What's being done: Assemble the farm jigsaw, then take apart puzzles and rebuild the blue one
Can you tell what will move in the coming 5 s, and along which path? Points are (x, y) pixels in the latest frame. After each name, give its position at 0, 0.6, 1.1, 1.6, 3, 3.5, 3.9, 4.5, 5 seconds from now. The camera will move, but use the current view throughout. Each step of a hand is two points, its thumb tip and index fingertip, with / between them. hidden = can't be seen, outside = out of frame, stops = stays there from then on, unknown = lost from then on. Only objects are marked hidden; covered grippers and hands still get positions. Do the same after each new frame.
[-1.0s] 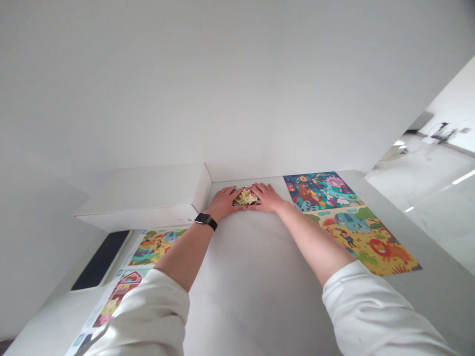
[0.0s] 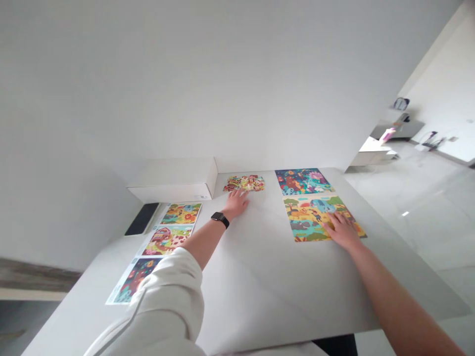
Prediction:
yellow safari animal jigsaw: (322, 218) (249, 260) (252, 258) (254, 256) (254, 260) (255, 261) (254, 267) stops
left hand: (247, 202)/(249, 194) (217, 245)/(216, 232) (202, 239)/(204, 238) unknown
right hand: (323, 223)/(326, 213) (260, 263)/(263, 246) (285, 227)/(286, 226) (275, 231)/(278, 229) (262, 235)/(267, 237) (262, 238)/(261, 227) (257, 237)/(261, 231) (259, 230)/(258, 229) (264, 218)/(265, 218)

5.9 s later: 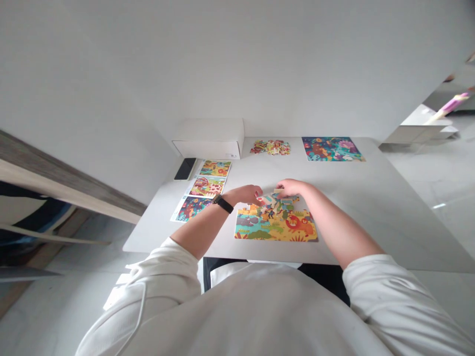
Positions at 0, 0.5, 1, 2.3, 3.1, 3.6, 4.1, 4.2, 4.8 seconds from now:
left hand: (261, 206)/(262, 196) (255, 207)/(257, 198) (253, 192)/(254, 188) (248, 202)/(246, 192) (257, 194)/(257, 182) (260, 208)/(263, 195) (245, 231)/(250, 208) (245, 234)/(251, 209) (249, 234)/(255, 219)
right hand: (275, 200)/(276, 194) (279, 195)/(278, 191) (301, 223)/(300, 210) (308, 234)/(306, 227) (310, 224)/(315, 216) (283, 192)/(284, 193) (293, 205)/(292, 195) (291, 224)/(289, 210) (297, 224)/(289, 219)

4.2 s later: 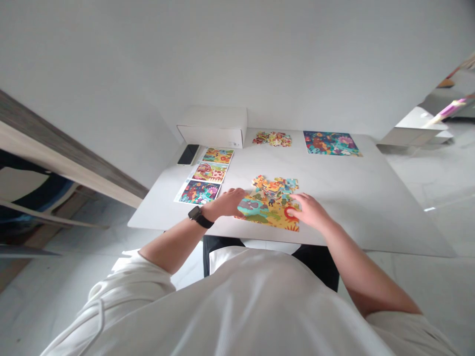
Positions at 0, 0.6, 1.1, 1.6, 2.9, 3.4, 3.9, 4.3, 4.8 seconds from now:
yellow safari animal jigsaw: (270, 205) (271, 198) stops
left hand: (244, 218)/(251, 196) (248, 218)/(254, 204) (248, 210)/(251, 209) (245, 207)/(248, 206) (258, 174)/(262, 173) (256, 182)/(260, 182) (257, 187)/(267, 183) (242, 198)/(243, 190) (248, 199)/(247, 188)
right hand: (288, 210)/(286, 197) (293, 210)/(286, 206) (296, 192)/(286, 186) (294, 197)/(281, 189) (259, 198)/(257, 194) (263, 196)/(258, 190) (260, 209)/(256, 205) (259, 195)/(255, 196) (275, 212)/(271, 206)

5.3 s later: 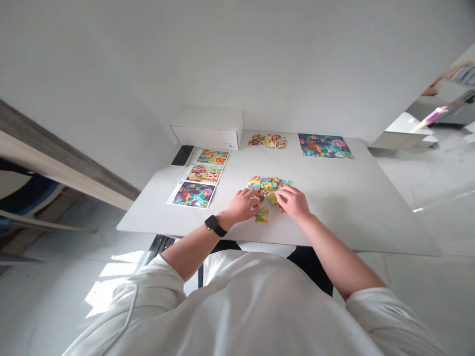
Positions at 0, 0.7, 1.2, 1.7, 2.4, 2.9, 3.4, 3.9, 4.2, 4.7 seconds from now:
yellow safari animal jigsaw: (269, 195) (270, 191) (270, 191) (270, 190) (269, 190) (269, 192) (273, 190) (254, 164) (248, 159) (252, 156)
left hand: (258, 209)/(260, 205) (265, 214)/(267, 215) (263, 205)/(264, 201) (263, 207)/(261, 208) (265, 204)/(267, 185) (265, 204)/(268, 184) (268, 199)/(272, 184) (250, 170)/(253, 161) (245, 165)/(248, 155) (246, 155)/(249, 150)
right hand: (278, 193)/(273, 195) (289, 214)/(285, 206) (283, 213)/(282, 206) (293, 183)/(291, 188) (272, 204)/(271, 186) (272, 205)/(271, 185) (273, 204)/(273, 184) (254, 176)/(254, 161) (248, 167)/(247, 154) (256, 158)/(256, 146)

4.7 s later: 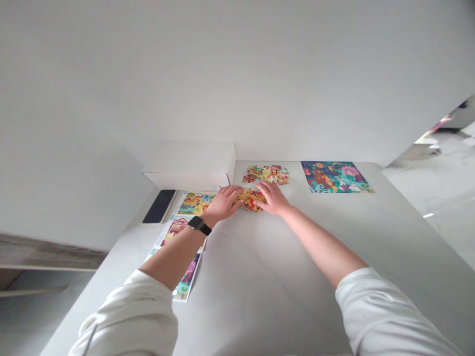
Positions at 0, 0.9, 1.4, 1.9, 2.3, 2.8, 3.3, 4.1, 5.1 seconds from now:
dark blue jigsaw: (335, 177) (338, 214) (280, 252) (279, 254) (277, 256) (277, 255) (276, 254) (277, 258) (278, 263)
left hand: (243, 202)/(246, 193) (299, 232)/(306, 226) (261, 240)/(260, 225) unknown
right hand: (256, 201)/(255, 184) (314, 239)/(322, 223) (254, 303)/(256, 274) (320, 238)/(316, 230) (312, 232)/(315, 224) (313, 229)/(315, 224) (310, 230)/(312, 227) (290, 232)/(289, 225) (282, 236)/(278, 230)

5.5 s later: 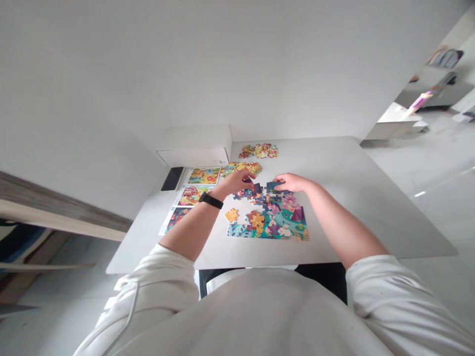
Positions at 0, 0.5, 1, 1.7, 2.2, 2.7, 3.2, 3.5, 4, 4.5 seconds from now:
left hand: (252, 187)/(253, 181) (260, 191)/(260, 183) (260, 197)/(262, 187) (256, 189)/(258, 184) (271, 190)/(271, 182) (233, 212)/(230, 206) (233, 223)/(228, 216) (238, 235)/(237, 223) (262, 220)/(264, 210) (272, 234)/(272, 228)
right hand: (271, 192)/(271, 188) (260, 197)/(261, 191) (276, 192)/(275, 187) (302, 210)/(299, 206) (301, 212)/(299, 206) (320, 210)/(316, 208) (300, 207)/(304, 208) (293, 210)/(298, 214) (290, 203)/(292, 199) (288, 232)/(284, 224)

